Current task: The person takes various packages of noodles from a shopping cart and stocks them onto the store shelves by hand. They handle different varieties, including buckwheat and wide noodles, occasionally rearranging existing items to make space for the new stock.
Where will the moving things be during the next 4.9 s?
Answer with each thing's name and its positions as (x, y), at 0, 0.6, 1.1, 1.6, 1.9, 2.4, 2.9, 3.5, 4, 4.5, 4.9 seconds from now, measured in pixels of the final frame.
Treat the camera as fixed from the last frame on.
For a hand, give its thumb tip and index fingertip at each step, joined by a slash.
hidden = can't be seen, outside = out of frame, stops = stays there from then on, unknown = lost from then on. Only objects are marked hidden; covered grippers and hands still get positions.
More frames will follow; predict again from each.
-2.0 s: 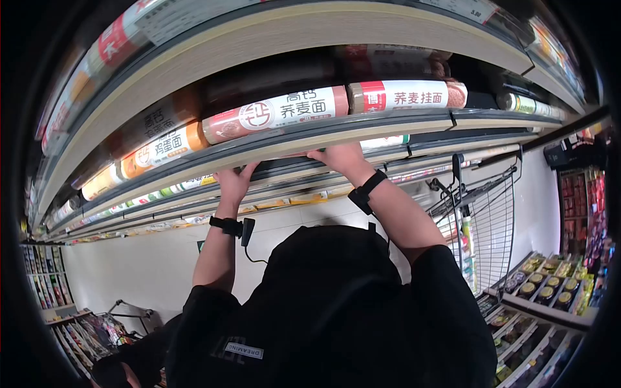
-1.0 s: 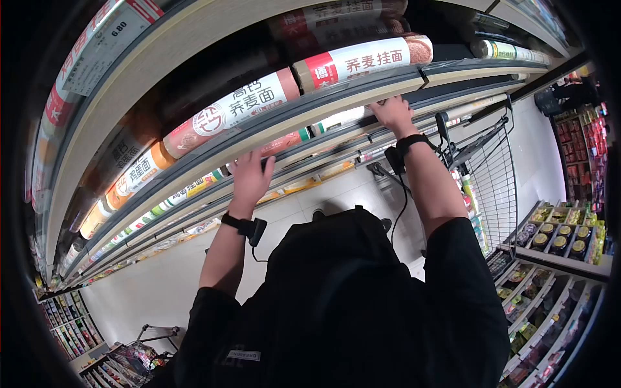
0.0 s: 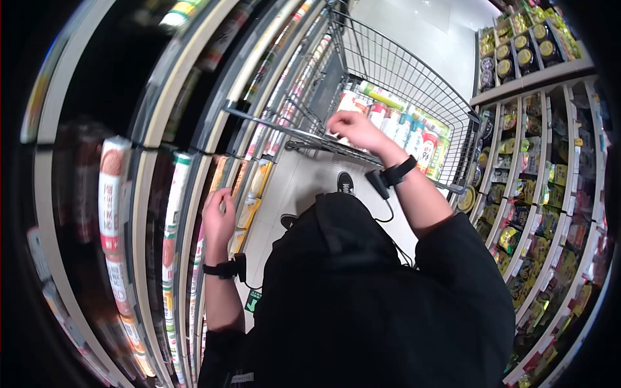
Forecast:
red and white buckwheat noodle pack: (376, 118) (376, 118) (365, 113) (368, 102) (387, 78) (281, 120) (145, 219) (153, 278) (178, 303) (228, 307) (155, 306)
left hand: (228, 196)/(228, 191) (293, 123)/(274, 96) (293, 126)/(273, 98) (294, 128)/(274, 98) (296, 127)/(276, 96) (297, 140)/(313, 122) (198, 194)/(193, 166) (144, 282)/(141, 259) (197, 304)/(158, 295) (240, 317)/(193, 315) (174, 312)/(147, 315)
right hand: (331, 126)/(329, 128) (380, 103)/(391, 105) (358, 111)/(373, 104) (367, 93)/(374, 94) (392, 63)/(386, 65) (291, 71)/(290, 60) (235, 208)/(214, 147) (179, 216)/(175, 183) (212, 243)/(183, 194) (271, 252)/(243, 217) (185, 265)/(155, 227)

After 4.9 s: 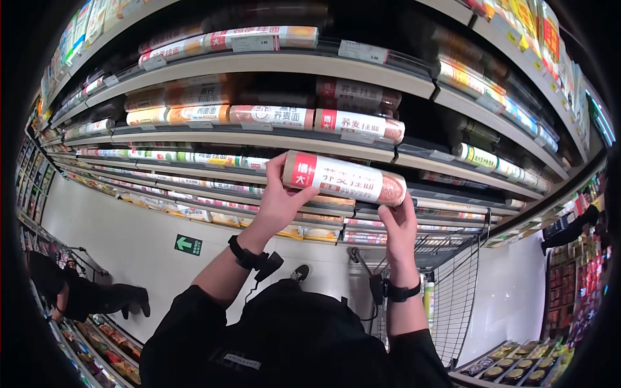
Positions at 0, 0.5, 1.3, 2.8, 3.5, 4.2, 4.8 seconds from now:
red and white buckwheat noodle pack: (344, 179) (362, 111) (365, 108) (364, 102) stops
red and white buckwheat noodle pack: (406, 318) (406, 318) (406, 318) (400, 318) (427, 305) (456, 222) (387, 122)
left hand: (314, 191)/(291, 156) (325, 108)/(313, 100) (323, 105)/(309, 85) (414, 244)/(426, 229) (416, 246)/(429, 231) (427, 214)/(432, 196) (353, 135)/(338, 113)
right hand: (380, 209)/(394, 183) (390, 120)/(404, 107) (395, 129)/(411, 125) (414, 306)/(424, 315) (435, 303)/(447, 301) (485, 231)/(489, 223) (417, 136)/(434, 121)

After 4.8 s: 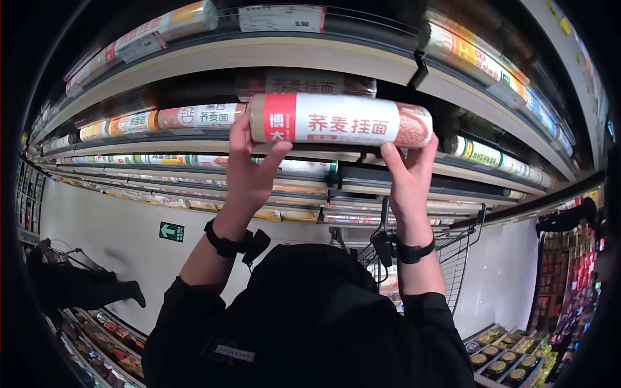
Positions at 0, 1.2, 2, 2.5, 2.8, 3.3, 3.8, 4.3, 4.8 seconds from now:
red and white buckwheat noodle pack: (340, 120) (307, 91) stops
teal and white wide noodle pack: (394, 321) (394, 321) (394, 321) (391, 329) (380, 322) (387, 319) (383, 320) (429, 298) (429, 283)
left hand: (286, 146)/(263, 114) (252, 82)/(256, 69) (378, 213)/(383, 213) (393, 256)/(409, 246) (391, 260)/(404, 251) (392, 259)/(400, 254) (394, 256)/(403, 252) (415, 305)/(426, 289) (413, 299)/(418, 285)
right hand: (384, 145)/(417, 117) (348, 85)/(365, 72) (387, 267)/(385, 268) (389, 327)/(382, 332) (383, 319)/(379, 324) (387, 317)/(390, 326) (382, 310)/(382, 320) (431, 296)/(426, 292) (435, 301)/(426, 298)

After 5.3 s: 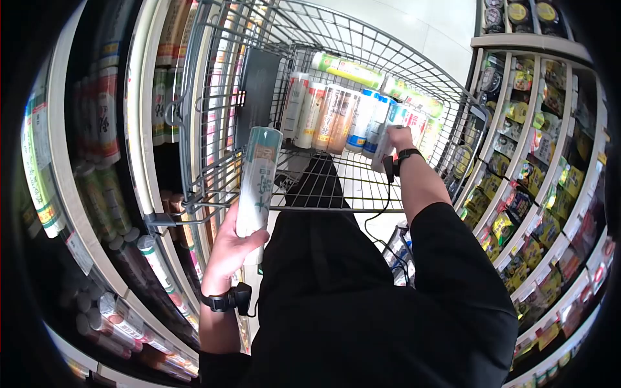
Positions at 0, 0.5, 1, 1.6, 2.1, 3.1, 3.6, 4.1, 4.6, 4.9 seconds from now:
teal and white wide noodle pack: (256, 192) (245, 199) (149, 291) (162, 371) (173, 371) (178, 369) (177, 362) stops
teal and white wide noodle pack: (388, 138) (380, 131) (318, 105) hidden hidden (105, 385) (98, 371) (88, 350) (106, 372) (115, 381)
left hand: (265, 236)/(254, 199) (261, 239)/(249, 200) (207, 293)/(172, 256) (195, 356)/(164, 335) (199, 357)/(175, 341) (202, 357)/(179, 344) (203, 350)/(180, 338) (200, 352)/(178, 336) stops
right hand: (388, 128)/(394, 132) (372, 129)/(384, 123) (304, 147)/(307, 88) unknown

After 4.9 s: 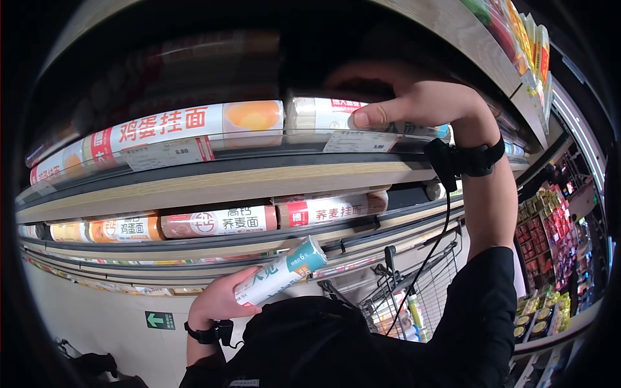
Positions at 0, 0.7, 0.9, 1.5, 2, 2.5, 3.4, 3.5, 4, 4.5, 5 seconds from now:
teal and white wide noodle pack: (279, 273) (304, 271) (311, 274) (352, 271) (372, 217) (356, 66) (349, 68) (350, 70) (355, 77) hidden hidden
left hand: (261, 313)/(258, 270) (274, 301)/(281, 258) (284, 297)/(293, 255) (319, 298)/(317, 259) (302, 252)/(257, 197) (338, 192)/(349, 130) (342, 177)/(346, 115) (338, 175)/(346, 116) (332, 166)/(341, 115) (326, 165)/(337, 111) (349, 167)/(355, 127)
right hand: (352, 124)/(330, 85) (344, 281)/(325, 255) (330, 279)/(308, 251) (380, 275)/(363, 237) (416, 224)/(418, 170) (385, 103)/(384, 43) (374, 87)/(360, 40) (376, 87)/(362, 40) (380, 90)/(364, 55) (380, 98)/(377, 85) (506, 264)/(504, 232)

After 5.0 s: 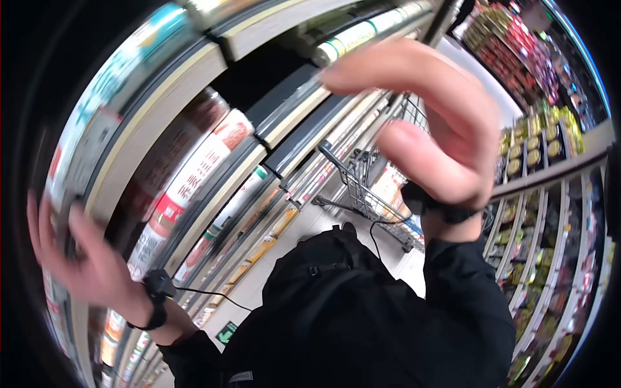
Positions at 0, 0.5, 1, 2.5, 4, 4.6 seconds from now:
left hand: (72, 216)/(49, 192) (279, 233)/(276, 229) (285, 245)/(287, 247) (313, 227)/(310, 229) (343, 158)/(341, 162) (347, 154)/(342, 156)
right hand: (409, 141)/(359, 57) (536, 299)/(546, 272) (556, 280)/(561, 260) (558, 214)/(555, 205) (446, 224)/(449, 226) (449, 231)/(455, 227)

